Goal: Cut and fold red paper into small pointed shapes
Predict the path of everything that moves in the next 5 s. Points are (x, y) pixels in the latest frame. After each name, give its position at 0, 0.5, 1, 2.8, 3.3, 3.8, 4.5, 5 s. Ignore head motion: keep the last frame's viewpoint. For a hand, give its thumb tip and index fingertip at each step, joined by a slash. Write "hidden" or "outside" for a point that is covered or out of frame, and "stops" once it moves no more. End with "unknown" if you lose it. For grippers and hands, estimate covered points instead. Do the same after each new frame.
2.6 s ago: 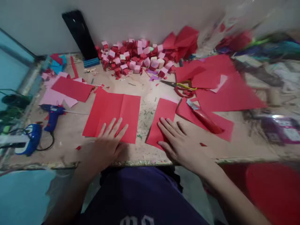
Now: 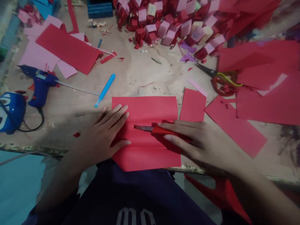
red utility knife: (162, 131) (158, 123) (160, 124) (203, 128) (210, 130) (168, 129) (134, 121) (136, 121)
creased red paper sheet: (146, 133) (147, 131) (145, 130) (145, 134) (146, 134) (145, 128) (142, 125) (142, 125)
left hand: (128, 140)/(130, 114) (127, 140)/(131, 112) (126, 139)/(130, 110) (125, 138)/(130, 112) (125, 138)/(131, 111) (116, 127)/(116, 102) (117, 127)/(118, 106) (117, 127)/(117, 106)
right hand: (168, 135)/(154, 127) (166, 129)/(153, 121) (171, 128)/(158, 121) (216, 131)/(197, 126) (222, 132)/(206, 125) (179, 131)/(165, 124) (143, 124)/(131, 117) (146, 122)/(135, 118)

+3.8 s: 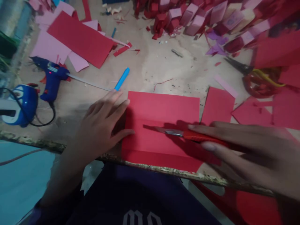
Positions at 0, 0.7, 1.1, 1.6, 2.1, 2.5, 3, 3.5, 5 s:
red utility knife: (193, 136) (150, 123) (152, 123) (162, 126) (172, 128) (178, 128) (192, 129) hidden outside
creased red paper sheet: (162, 131) (158, 128) (158, 127) (159, 127) (159, 128) (159, 129) (159, 132) (159, 132) (187, 130)
left hand: (129, 127)/(130, 101) (128, 127)/(130, 105) (129, 128)/(130, 105) (130, 129)/(130, 103) (130, 128)/(132, 104) (130, 128)/(132, 103) (128, 129)/(131, 102) (128, 125)/(127, 109) (135, 130)/(140, 113)
right hand: (207, 139)/(189, 129) (160, 127)/(146, 118) (164, 125)/(150, 119) (176, 130)/(161, 120) (185, 134)/(170, 123) (192, 132)/(175, 126) (206, 135)/(186, 128) unknown

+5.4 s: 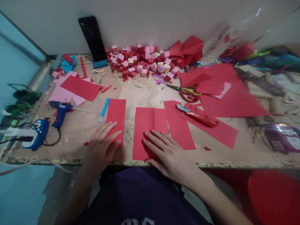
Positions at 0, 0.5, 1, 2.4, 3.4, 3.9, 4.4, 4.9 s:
red utility knife: (200, 117) (200, 117) (200, 117) (152, 143) (152, 143) (160, 144) (170, 147) (180, 149)
creased red paper sheet: (150, 133) (152, 128) (150, 134) (147, 139) (147, 138) (147, 139) (147, 140) (147, 141)
right hand: (148, 157)/(142, 141) (154, 156)/(147, 153) (183, 130)/(185, 139) (163, 148)/(150, 142) (163, 147)/(150, 143) (171, 148)/(158, 144) (182, 150)/(167, 144) (191, 151)/(177, 148)

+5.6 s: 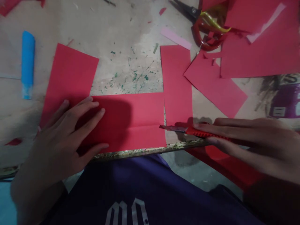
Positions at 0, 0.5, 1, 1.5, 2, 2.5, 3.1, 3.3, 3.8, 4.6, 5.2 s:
red utility knife: (195, 132) (173, 136) (143, 141) (97, 136) (99, 136) (123, 131) (134, 130) (140, 130) (164, 134) (274, 81) (274, 81)
creased red paper sheet: (127, 122) (130, 122) (122, 120) (118, 118) (118, 118) (121, 119) (119, 120) (120, 120) (123, 120) (124, 121) hidden
left hand: (103, 138)/(105, 108) (104, 137)/(106, 107) (90, 136)/(83, 104) (90, 136)/(88, 108) (90, 137)/(87, 108) (92, 137)/(86, 107) (92, 140)/(84, 105) unknown

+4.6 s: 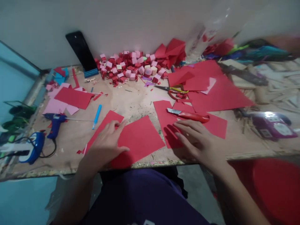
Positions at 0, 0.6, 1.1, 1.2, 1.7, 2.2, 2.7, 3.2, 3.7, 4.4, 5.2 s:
creased red paper sheet: (136, 141) (142, 82) (152, 55) (139, 82) (121, 114) (124, 109) (143, 97) (156, 97) (149, 102) (123, 139) (134, 119)
red paper rectangle: hidden hidden hidden hidden hidden hidden (115, 104) (106, 96) (123, 128) (101, 110) (82, 94)
left hand: (125, 145)/(124, 121) (129, 102)/(127, 97) (141, 73)/(141, 67) (133, 89)/(132, 81) (116, 104)/(119, 104) (113, 104)/(115, 103) (103, 101)/(103, 99) (101, 98)/(102, 99) (123, 123)/(113, 122) unknown
right hand: (177, 132)/(171, 125) (170, 106)/(172, 86) (151, 82)/(156, 86) (143, 93)/(148, 94) (122, 106)/(126, 111) (129, 102)/(129, 107) (142, 96)/(143, 100) (150, 95)/(152, 99) (145, 93)/(149, 97) (143, 134)/(136, 126) (147, 120)/(149, 125)

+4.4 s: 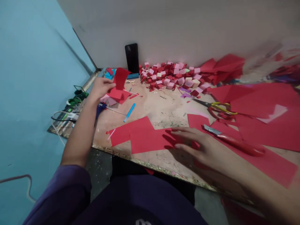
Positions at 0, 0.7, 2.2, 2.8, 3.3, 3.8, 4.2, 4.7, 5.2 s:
creased red paper sheet: (152, 141) (166, 126) (165, 121) (161, 131) (158, 141) (160, 142) (160, 143) (160, 145) (158, 146)
red paper rectangle: (137, 109) (125, 92) (121, 102) stops
right hand: (175, 142)/(169, 133) (181, 131)/(181, 137) (174, 117)/(172, 112) (176, 121)/(170, 116) (173, 125)/(170, 126) (174, 125)/(177, 131) (174, 125)/(177, 132) (177, 124)/(176, 132) (178, 122)/(179, 129)

